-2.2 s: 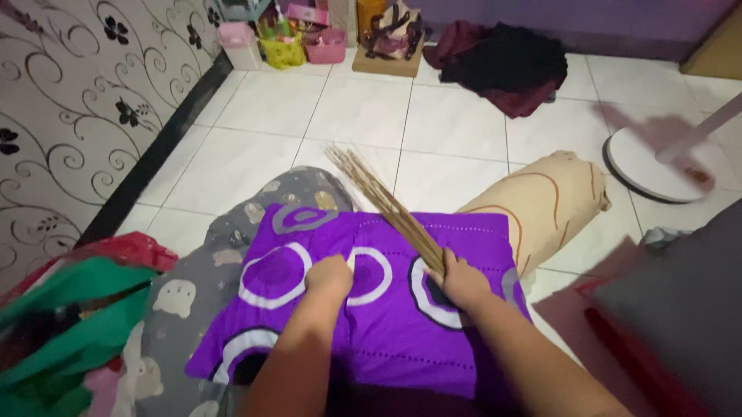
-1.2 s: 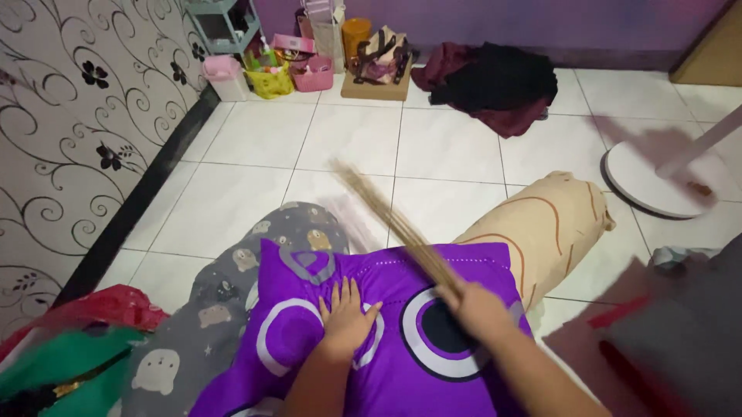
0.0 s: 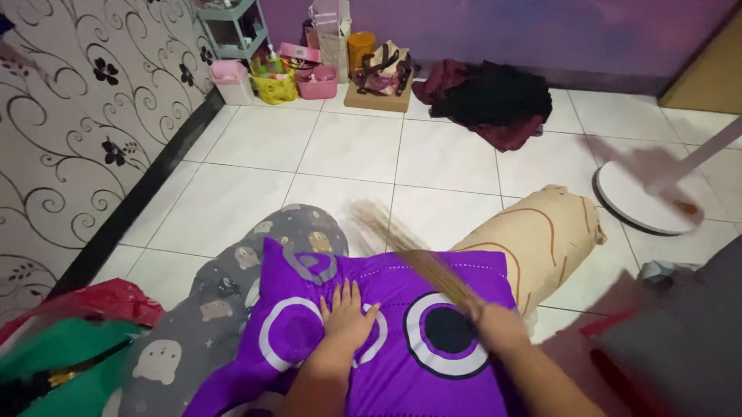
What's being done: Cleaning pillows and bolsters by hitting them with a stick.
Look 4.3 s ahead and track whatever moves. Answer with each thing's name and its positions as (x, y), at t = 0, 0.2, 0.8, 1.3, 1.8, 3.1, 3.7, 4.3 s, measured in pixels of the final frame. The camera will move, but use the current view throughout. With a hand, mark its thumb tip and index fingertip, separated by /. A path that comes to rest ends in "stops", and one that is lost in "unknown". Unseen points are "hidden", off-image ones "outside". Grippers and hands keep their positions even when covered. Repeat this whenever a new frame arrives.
stick broom: (431, 269) (463, 247) (403, 230) (407, 230) (396, 256) (484, 256) (537, 155) (495, 236)
purple pillow with circles: (380, 338) (380, 338) (380, 338) (380, 338) (380, 338) (380, 338) (421, 264) (434, 240)
left hand: (378, 305)/(351, 281) (376, 306)/(350, 281) (363, 299)/(333, 273) (318, 294)/(293, 277) (310, 297)/(292, 280) (309, 299)/(288, 283) (303, 239)/(302, 244) (356, 196)/(355, 209)
right hand: (468, 304)/(471, 302) (481, 279)/(488, 264) (430, 277)/(440, 253) (428, 271)/(442, 249) (424, 295)/(431, 268) (508, 302)/(525, 293) (534, 230)/(554, 197) (518, 286)/(522, 270)

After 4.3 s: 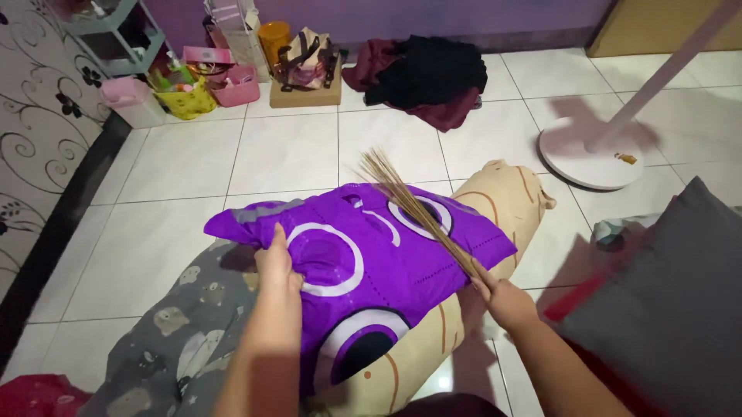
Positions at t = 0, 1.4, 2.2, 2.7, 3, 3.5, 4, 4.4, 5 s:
stick broom: (438, 232) (439, 224) (461, 206) (353, 264) (384, 244) (487, 235) (398, 105) (203, 246) (391, 218)
purple pillow with circles: (362, 264) (361, 282) (357, 281) (358, 284) (353, 286) (353, 291) (382, 196) (373, 188) (359, 204)
left hand: (276, 222)/(281, 234) (272, 279)/(250, 281) (345, 274)/(338, 278) (352, 302)/(344, 310) (338, 298)/(324, 289) (300, 313)/(261, 302) (324, 255)/(312, 248) (187, 303)/(194, 298) (251, 288)/(245, 287)
right hand: (468, 282)/(470, 262) (455, 263)/(463, 260) (475, 253)/(469, 248) (388, 296)/(388, 283) (407, 279)/(405, 267) (431, 270)/(451, 265) (367, 156)/(380, 123) (301, 283)/(295, 252) (392, 266)/(406, 250)

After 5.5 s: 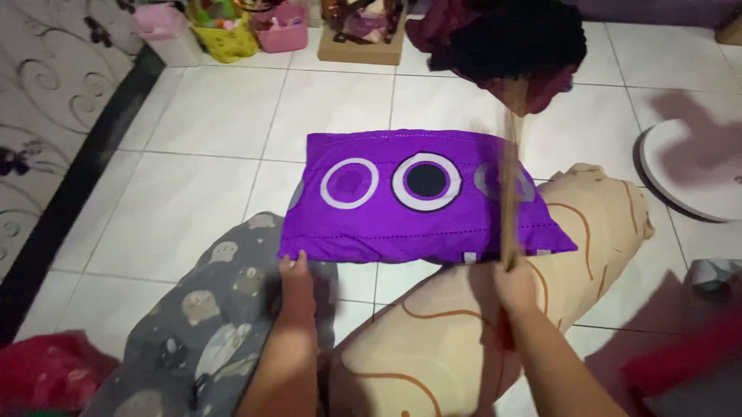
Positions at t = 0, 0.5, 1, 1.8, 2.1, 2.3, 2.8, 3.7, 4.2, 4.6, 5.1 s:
stick broom: (510, 203) (553, 170) (714, 39) outside hidden hidden outside outside outside outside outside
purple pillow with circles: (417, 197) (421, 190) (531, 215) (681, 178) outside hidden outside outside stops
left hand: (300, 251)/(291, 252) (322, 222)/(323, 229) (380, 134)/(371, 147) outside unknown
right hand: (498, 264)/(511, 252) (528, 236)/(541, 221) (724, 214)/outside outside unknown

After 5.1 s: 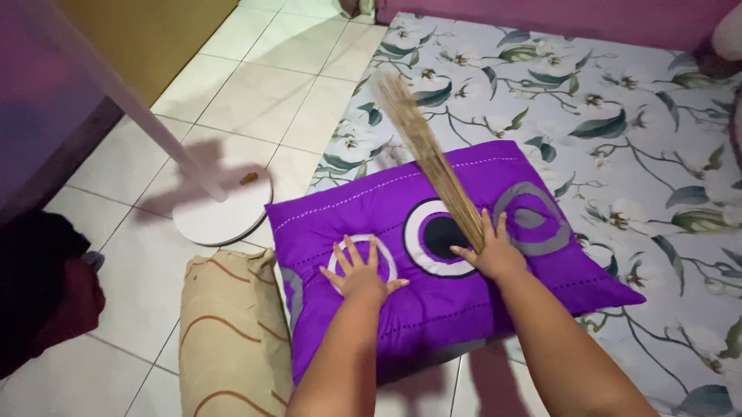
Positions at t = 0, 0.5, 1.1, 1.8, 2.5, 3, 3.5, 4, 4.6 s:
stick broom: (441, 174) (490, 176) (418, 183) (452, 172) (219, 287) (283, 283) (417, 226) (459, 162) (428, 177)
left hand: (409, 283)/(373, 233) (408, 292)/(371, 242) (402, 296)/(364, 246) (359, 332)/(335, 279) outside outside (411, 371)/(384, 307) (448, 263)/(391, 206) (430, 271)/(375, 207)
right hand: (454, 251)/(488, 208) (495, 240)/(506, 216) (460, 241)/(460, 212) (471, 232)/(478, 203) (278, 341)/(277, 294) (332, 345)/(347, 287) (459, 298)/(489, 250) (477, 230)/(516, 191) (451, 248)/(478, 212)

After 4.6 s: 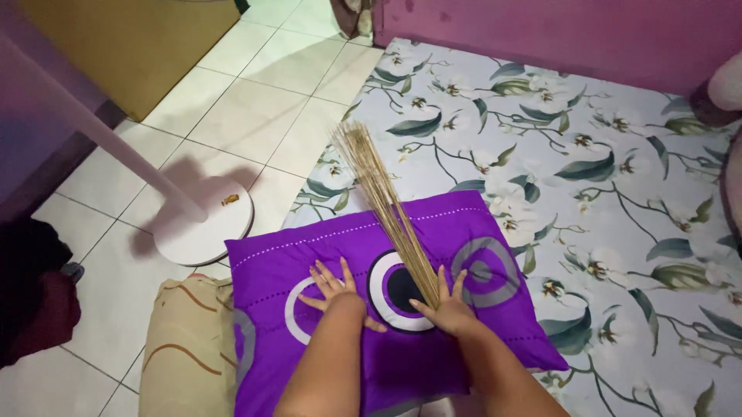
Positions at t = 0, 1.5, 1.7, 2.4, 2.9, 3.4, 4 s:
stick broom: (397, 226) (394, 248) (370, 294) (446, 234) (440, 240) (376, 273) (366, 265)
left hand: (385, 331)/(337, 257) (383, 347)/(335, 276) (379, 349)/(332, 279) (381, 343)/(335, 272) (381, 333)/(333, 268) (379, 336)/(333, 271) (378, 339)/(331, 275)
right hand: (412, 303)/(445, 264) (415, 330)/(449, 287) (416, 357)/(422, 321) (454, 295)/(469, 266) (454, 313)/(468, 282) (423, 337)/(444, 297) (407, 322)/(415, 287)

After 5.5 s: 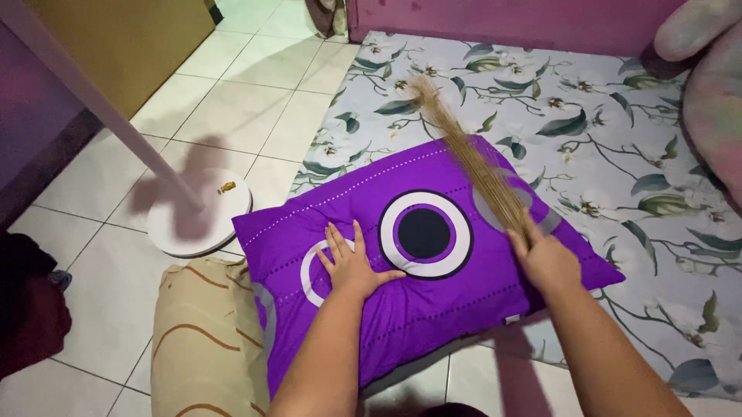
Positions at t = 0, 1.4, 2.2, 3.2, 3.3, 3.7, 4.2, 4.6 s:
stick broom: (481, 174) (512, 170) (467, 163) (460, 186) (493, 175) (412, 198) (432, 191) (273, 232)
left hand: (404, 278)/(351, 219) (408, 277)/(354, 219) (410, 279)/(355, 222) (407, 281)/(354, 222) (407, 281)/(355, 222) (405, 282)/(353, 223) (385, 279)/(338, 222) (208, 333)/(158, 332)
right hand: (509, 233)/(526, 209) (519, 230)/(538, 210) (477, 218)/(494, 194) (497, 249)/(508, 225) (520, 235)/(535, 214) (463, 264)/(469, 234) (479, 270)/(491, 233) (338, 292)/(340, 246)

